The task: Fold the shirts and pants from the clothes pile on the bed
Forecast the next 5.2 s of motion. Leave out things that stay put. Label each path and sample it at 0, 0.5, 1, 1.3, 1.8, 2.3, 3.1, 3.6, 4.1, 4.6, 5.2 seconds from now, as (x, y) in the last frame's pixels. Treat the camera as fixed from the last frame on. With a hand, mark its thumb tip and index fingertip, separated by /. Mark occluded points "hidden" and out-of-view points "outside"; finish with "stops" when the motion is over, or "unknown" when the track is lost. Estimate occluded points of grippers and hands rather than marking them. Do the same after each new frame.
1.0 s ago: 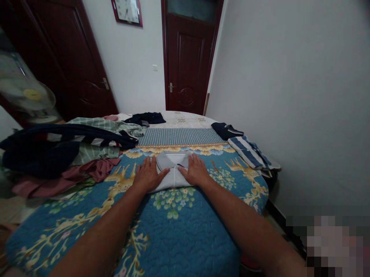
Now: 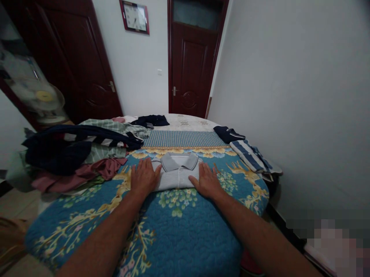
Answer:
light gray pinstriped polo shirt: (177, 173) (177, 173) (177, 173) (177, 173) (177, 173) (177, 173) (176, 173) (175, 173) (175, 173) (203, 172) (241, 169)
left hand: (160, 167)/(151, 159) (176, 175)/(167, 163) (165, 171)/(156, 163) (161, 167)/(152, 162) (147, 165)/(144, 159) (151, 166)/(148, 162) (150, 167)/(148, 165) stops
right hand: (191, 177)/(200, 164) (178, 181)/(184, 165) (190, 174)/(197, 162) (193, 172)/(200, 163) (207, 165)/(205, 164) (202, 165)/(203, 164) (195, 161)/(195, 163) (195, 158)/(190, 159) (192, 158)/(188, 160) unknown

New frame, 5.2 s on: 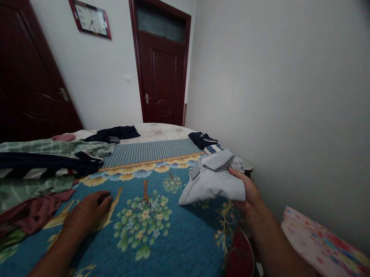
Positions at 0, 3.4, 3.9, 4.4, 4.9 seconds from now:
light gray pinstriped polo shirt: (214, 180) (205, 143) stops
navy polo shirt with white and red stripes: (32, 165) (32, 165) (32, 165) outside outside
left hand: (110, 197)/(110, 195) (111, 202)/(113, 199) (53, 195)/(26, 187) outside (45, 194)/(54, 192)
right hand: (227, 170)/(221, 166) (196, 155)/(200, 153) (188, 167)/(191, 166) (183, 173)/(184, 170) (183, 171)/(186, 168)

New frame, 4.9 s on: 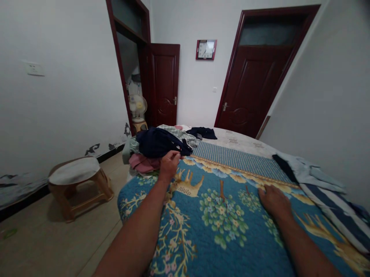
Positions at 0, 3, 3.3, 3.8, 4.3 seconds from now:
navy polo shirt with white and red stripes: (162, 143) (211, 176) stops
left hand: (180, 155)/(181, 155) (186, 160)/(186, 157) (184, 160)/(184, 157) (178, 157)/(176, 154) (178, 158)/(177, 154)
right hand: (260, 189)/(263, 187) (250, 183)/(249, 178) (252, 185)/(251, 182) (271, 181)/(267, 179) (268, 180)/(263, 178)

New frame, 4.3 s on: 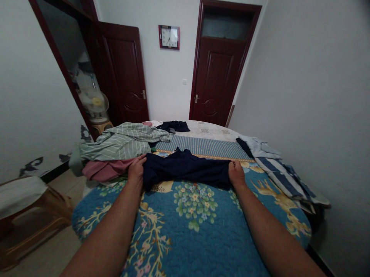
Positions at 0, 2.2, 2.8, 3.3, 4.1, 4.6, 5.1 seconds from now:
navy polo shirt with white and red stripes: (185, 168) (189, 159) (190, 159) (187, 157) (184, 164) (185, 163) (189, 154)
left hand: (147, 158)/(146, 154) (156, 151)/(152, 147) (159, 151)/(159, 146) (190, 168)/(193, 169) (171, 158)/(170, 156) (172, 162)/(172, 157) (151, 152)/(155, 146)
right hand: (231, 162)/(228, 161) (227, 166)/(224, 157) (218, 163)/(216, 156) (199, 173)/(195, 158) (229, 159)/(226, 156) (234, 156)/(232, 153) (238, 157)/(235, 153)

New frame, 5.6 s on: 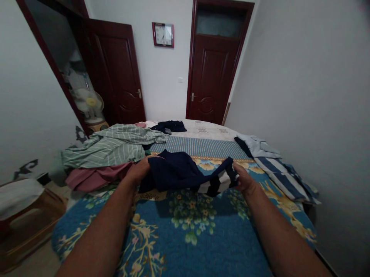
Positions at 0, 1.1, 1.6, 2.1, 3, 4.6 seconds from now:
navy polo shirt with white and red stripes: (185, 174) (187, 165) (190, 169) (194, 105) (197, 166) hidden
left hand: (161, 162)/(162, 161) (160, 159)/(160, 159) (149, 153)/(152, 150) (158, 68)/(153, 67) (156, 190)/(158, 185) unknown
right hand: (224, 163)/(223, 169) (234, 158)/(231, 159) unknown

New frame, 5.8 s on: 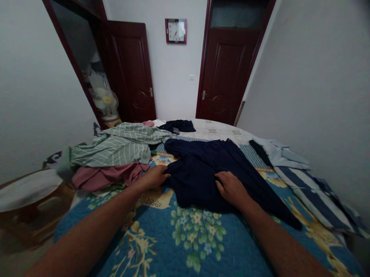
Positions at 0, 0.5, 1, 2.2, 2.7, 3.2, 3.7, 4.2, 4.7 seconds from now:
navy polo shirt with white and red stripes: (215, 173) (216, 175) (217, 173) (217, 173) (218, 173) (218, 171) (213, 169) (204, 163) (204, 164)
left hand: (172, 174)/(167, 175) (159, 167)/(157, 159) (153, 179)/(160, 162) (162, 181)/(159, 179) (165, 185)/(165, 173) (160, 168)/(164, 171) (160, 169)/(160, 164) (153, 165)/(153, 160) (154, 173)/(156, 169)
right hand: (217, 181)/(214, 177) (204, 195)/(198, 185) (204, 187)/(199, 182) (197, 169)/(199, 165) (191, 177)/(187, 170) (197, 169)/(194, 167) (194, 183)/(190, 163) (261, 191)/(250, 179) (274, 184)/(268, 179)

